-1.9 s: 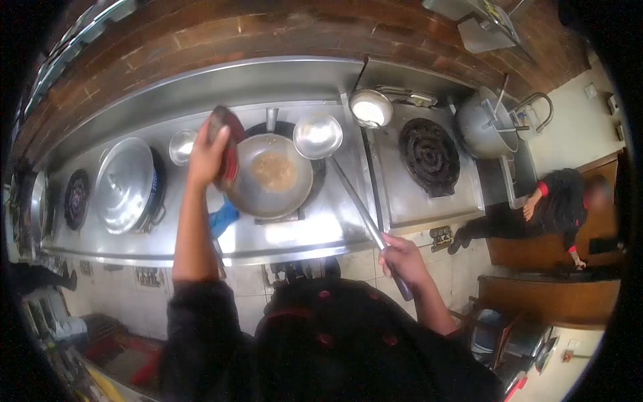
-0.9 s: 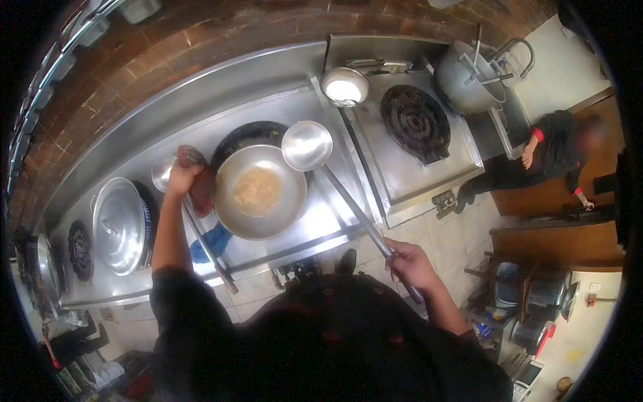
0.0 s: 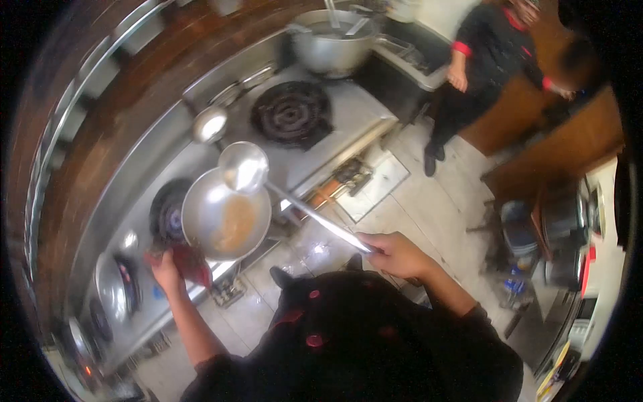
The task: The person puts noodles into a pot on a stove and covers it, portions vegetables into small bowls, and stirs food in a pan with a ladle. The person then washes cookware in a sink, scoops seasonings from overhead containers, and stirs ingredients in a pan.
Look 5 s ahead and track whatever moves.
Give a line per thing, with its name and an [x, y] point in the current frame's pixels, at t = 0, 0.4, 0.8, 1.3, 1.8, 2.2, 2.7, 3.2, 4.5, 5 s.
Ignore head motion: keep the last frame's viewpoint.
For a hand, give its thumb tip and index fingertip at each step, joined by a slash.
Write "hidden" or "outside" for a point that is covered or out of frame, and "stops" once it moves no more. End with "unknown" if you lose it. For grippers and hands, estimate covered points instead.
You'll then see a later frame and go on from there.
small steel frying pan: [227, 214] [344, 163] [415, 101] [422, 39] [425, 21] [415, 35] [404, 41] [408, 38] [396, 29] [406, 47]
dark red pot holder: [188, 264] [282, 202] [372, 109] [401, 47] [410, 16] [401, 33] [392, 49] [397, 48] [389, 35] [391, 54]
large steel ladle: [299, 206] [413, 156] [453, 93] [459, 51] [439, 32] [421, 19] [437, 36] [430, 38] [431, 45] [426, 41]
left hand: [168, 250]/[159, 243] [273, 182]/[256, 172] [366, 96]/[358, 90] [396, 34]/[382, 29] [409, 18]/[407, 7] [400, 28]/[386, 24] [386, 39]/[372, 43] [391, 37]/[378, 39] [391, 32]/[380, 31] [385, 42]/[372, 47]
right hand: [374, 255]/[358, 233] [455, 213]/[446, 192] [483, 135]/[475, 125] [477, 75]/[472, 71] [462, 59]/[459, 52] [439, 36]/[435, 30] [462, 53]/[456, 49] [451, 49]/[450, 53] [451, 56]/[447, 59] [444, 50]/[444, 55]

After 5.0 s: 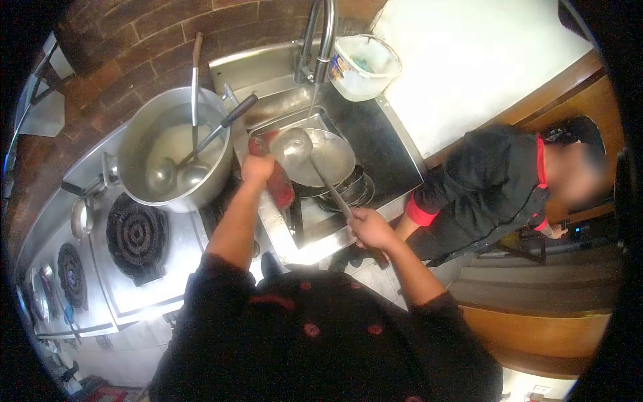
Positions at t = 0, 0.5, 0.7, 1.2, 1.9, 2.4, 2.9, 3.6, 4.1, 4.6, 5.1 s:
small steel frying pan: [320, 159] [321, 157] [325, 164] [319, 156] [293, 144] [295, 149] [295, 150] [318, 169] [324, 164] [301, 138] [283, 140]
dark red pot holder: [275, 178] [274, 172] [274, 171] [279, 178] [264, 169] [277, 120] [268, 131] [272, 178] [276, 181] [268, 138] [255, 140]
large steel ladle: [330, 187] [333, 190] [339, 188] [343, 193] [343, 201] [341, 168] [349, 188] [342, 194] [340, 194] [356, 179] [351, 155]
left hand: [271, 156]/[254, 156] [275, 156]/[264, 151] [278, 153]/[271, 144] [277, 158]/[262, 152] [262, 148]/[244, 147] [280, 130]/[265, 119] [276, 124]/[262, 112] [270, 155]/[254, 153] [271, 158]/[261, 155] [276, 144]/[262, 135] [260, 149]/[242, 139]
right hand: [351, 220]/[350, 225] [364, 233]/[363, 220] [367, 234]/[366, 221] [366, 231]/[359, 232] [366, 239]/[364, 237] [369, 218]/[371, 197] [379, 229]/[378, 213] [356, 224]/[353, 228] [357, 231]/[355, 228] [378, 236]/[380, 219] [378, 216]/[379, 196]

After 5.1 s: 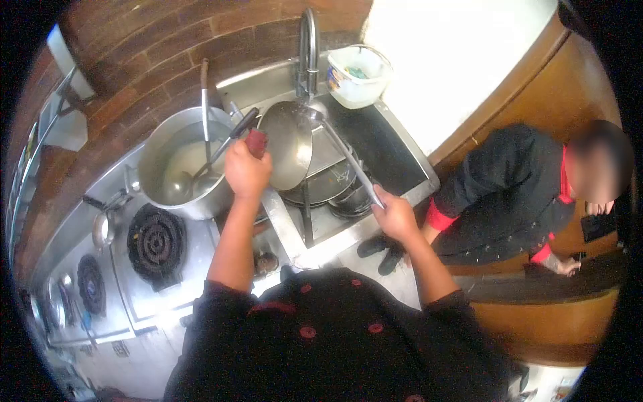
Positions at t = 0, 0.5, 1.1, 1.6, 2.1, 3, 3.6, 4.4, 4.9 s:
small steel frying pan: [285, 146] [299, 166] [235, 268] [137, 370] [84, 315] [80, 291] stops
dark red pot holder: [257, 145] [277, 196] [187, 332] outside [95, 347] [88, 344] [101, 327] stops
large steel ladle: [346, 153] [357, 120] [365, 238] [168, 340] [119, 300] [103, 311] [114, 308] [88, 328] [82, 347]
blue cloth: [86, 322] [86, 322] [86, 322] [86, 322] [86, 322] [86, 322] [86, 322] [75, 334] [57, 340]
left hand: [263, 153]/[246, 144] [279, 197]/[267, 185] [189, 330]/[175, 327] outside [88, 344]/[90, 349] [87, 338]/[82, 330] [101, 334]/[96, 328] [69, 338]/[70, 334] [62, 346]/[60, 338]
right hand: [377, 207]/[377, 188] [393, 156]/[385, 143] [372, 285]/[370, 268] [211, 363]/[212, 359] [142, 324]/[147, 320] [131, 349]/[127, 344] [142, 352]/[145, 351] [112, 365]/[113, 362] [100, 366]/[97, 362]

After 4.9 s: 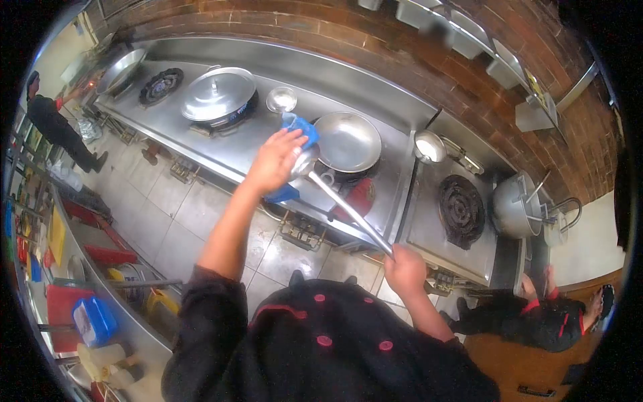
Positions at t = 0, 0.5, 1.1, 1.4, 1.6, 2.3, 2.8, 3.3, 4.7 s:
large steel ladle: [338, 199] [340, 205] [327, 210] [348, 208] [341, 175] [378, 175] [513, 218] [526, 202] hidden
blue cloth: [299, 131] [261, 195] [292, 164] [328, 199] [333, 182] [378, 226] [364, 251] [282, 259] [169, 384]
left hand: [300, 150]/[301, 137] [252, 168]/[255, 165] [294, 170]/[293, 152] [321, 181]/[331, 167] [342, 216]/[358, 208] [366, 231]/[374, 211] [345, 247]/[358, 239] [267, 266]/[269, 254] [154, 396]/outside
right hand: [390, 257]/[393, 249] [360, 270]/[361, 277] [360, 290]/[357, 288] [364, 276]/[362, 274] [365, 268]/[362, 264] [380, 236]/[365, 251] [503, 238]/[497, 237] [542, 205]/[534, 200] [319, 230]/[321, 228]

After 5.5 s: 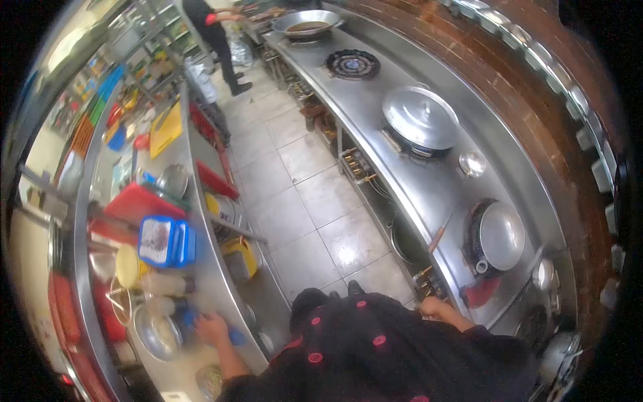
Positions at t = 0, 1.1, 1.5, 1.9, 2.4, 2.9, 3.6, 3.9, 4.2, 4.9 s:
dark red pot holder: [481, 292] [481, 292] [490, 298] [490, 299] [431, 273] [422, 199] [407, 166] [412, 142] [416, 95] [418, 69]
steel ladle with wooden grip: [454, 203] [454, 203] [454, 203] [454, 203] [454, 203] [454, 203] [455, 199] [451, 203] [451, 199] [465, 155]
large metal wok lid: [420, 118] [420, 118] [420, 118] [420, 118] [420, 118] [420, 118] [420, 118] [420, 118] [422, 121] [430, 96]
left hand: [209, 313]/[198, 315] [286, 236]/[286, 234] [306, 229]/[304, 229] [327, 220]/[327, 217] [382, 199]/[386, 201] [415, 194]/[417, 202] [438, 171]/[439, 178] [414, 125]/[416, 127] [420, 91]/[424, 79] [415, 60]/[423, 59]
right hand: [417, 307]/[422, 311] [442, 270]/[442, 277] [474, 292]/[478, 300] [478, 295]/[479, 302] [447, 269]/[444, 268] [414, 205]/[417, 206] [433, 233]/[430, 237] [432, 241]/[439, 242] [425, 223]/[425, 224] [435, 183]/[433, 187]

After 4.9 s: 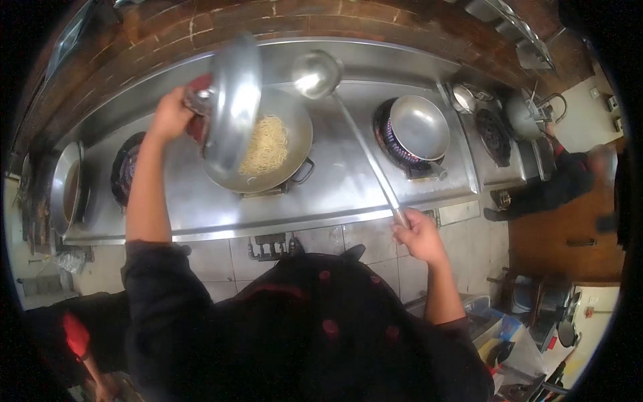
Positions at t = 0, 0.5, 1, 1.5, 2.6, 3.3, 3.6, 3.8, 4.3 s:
dark red pot holder: [199, 109] [165, 188] [182, 198] [157, 201] hidden [234, 131] [254, 140] [253, 143] hidden
steel ladle with wooden grip: [356, 136] [293, 161] [287, 166] [305, 160] [298, 176] [355, 161] [350, 180] [332, 174] [332, 174]
large metal wok lid: [232, 106] [175, 156] [168, 158] [173, 146] [149, 159] [250, 130] [263, 140] [264, 142] [327, 214]
left hand: [188, 109]/[193, 93] [153, 175]/[151, 165] [150, 178]/[156, 168] [154, 175]/[153, 168] [136, 176]/[140, 165] [237, 113]/[232, 106] [258, 124]/[253, 118] [257, 125]/[250, 119] [374, 234]/[372, 220]
right hand: [395, 223]/[394, 225] [353, 222]/[350, 209] [344, 220]/[345, 214] [344, 216]/[342, 203] [351, 240]/[351, 227] [365, 241]/[366, 227] [360, 247]/[357, 240] [352, 237]/[348, 235] [381, 260]/[378, 261]

